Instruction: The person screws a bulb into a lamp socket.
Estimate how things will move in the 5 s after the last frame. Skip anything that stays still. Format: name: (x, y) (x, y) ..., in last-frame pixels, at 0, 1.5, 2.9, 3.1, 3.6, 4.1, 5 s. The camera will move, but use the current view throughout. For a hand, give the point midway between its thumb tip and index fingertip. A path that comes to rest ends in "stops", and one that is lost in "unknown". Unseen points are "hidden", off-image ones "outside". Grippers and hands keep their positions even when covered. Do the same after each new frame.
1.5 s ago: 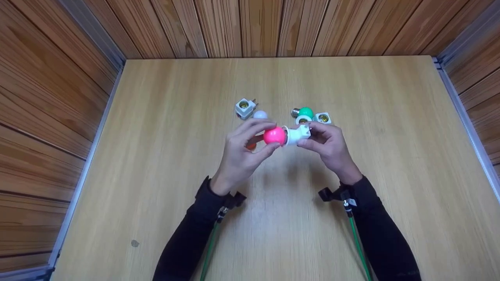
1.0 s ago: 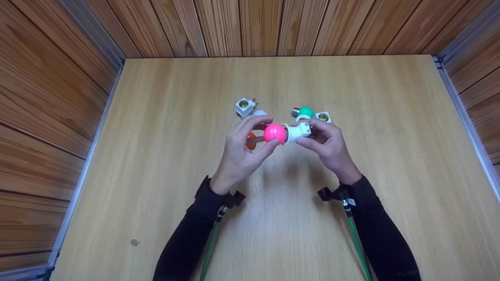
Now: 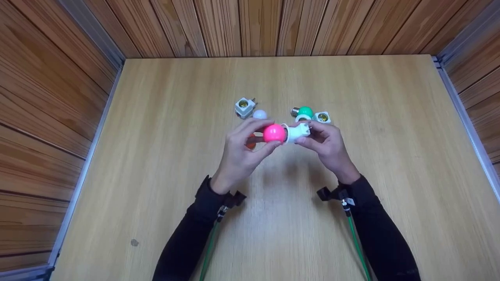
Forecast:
pink bulb: (274, 134) (277, 135) (283, 137) (297, 138) (327, 151) (329, 157) (331, 160)
round white plug-in lamp socket: (297, 133) (292, 135) (295, 142) (306, 145) (323, 160) stops
left hand: (282, 134) (283, 136) (283, 138) (277, 137) (268, 131) (263, 131) (258, 136)
right hand: (299, 133) (300, 129) (294, 141) (305, 144) (329, 160) (331, 166) (345, 159)

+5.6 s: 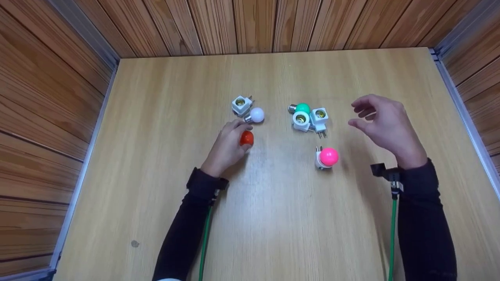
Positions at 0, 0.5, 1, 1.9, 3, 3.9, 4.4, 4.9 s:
orange-red bulb: (247, 138) (247, 138) (247, 131) (242, 128) (242, 128) (247, 123) stops
square white lamp socket with red switch: (320, 118) (320, 118) (320, 118) (318, 118) (344, 109) (337, 116) (325, 117) (335, 109)
left hand: (254, 139) (253, 138) (254, 132) (251, 126) (251, 125) (254, 120) stops
right hand: (355, 115) (344, 109) (336, 111) (323, 117) (350, 106) (337, 114) (326, 114) (339, 99)

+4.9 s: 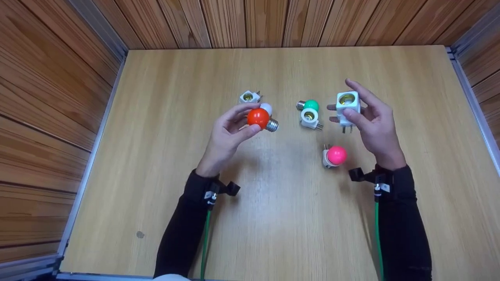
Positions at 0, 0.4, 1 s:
right hand: (350, 97) (352, 94) (362, 89)

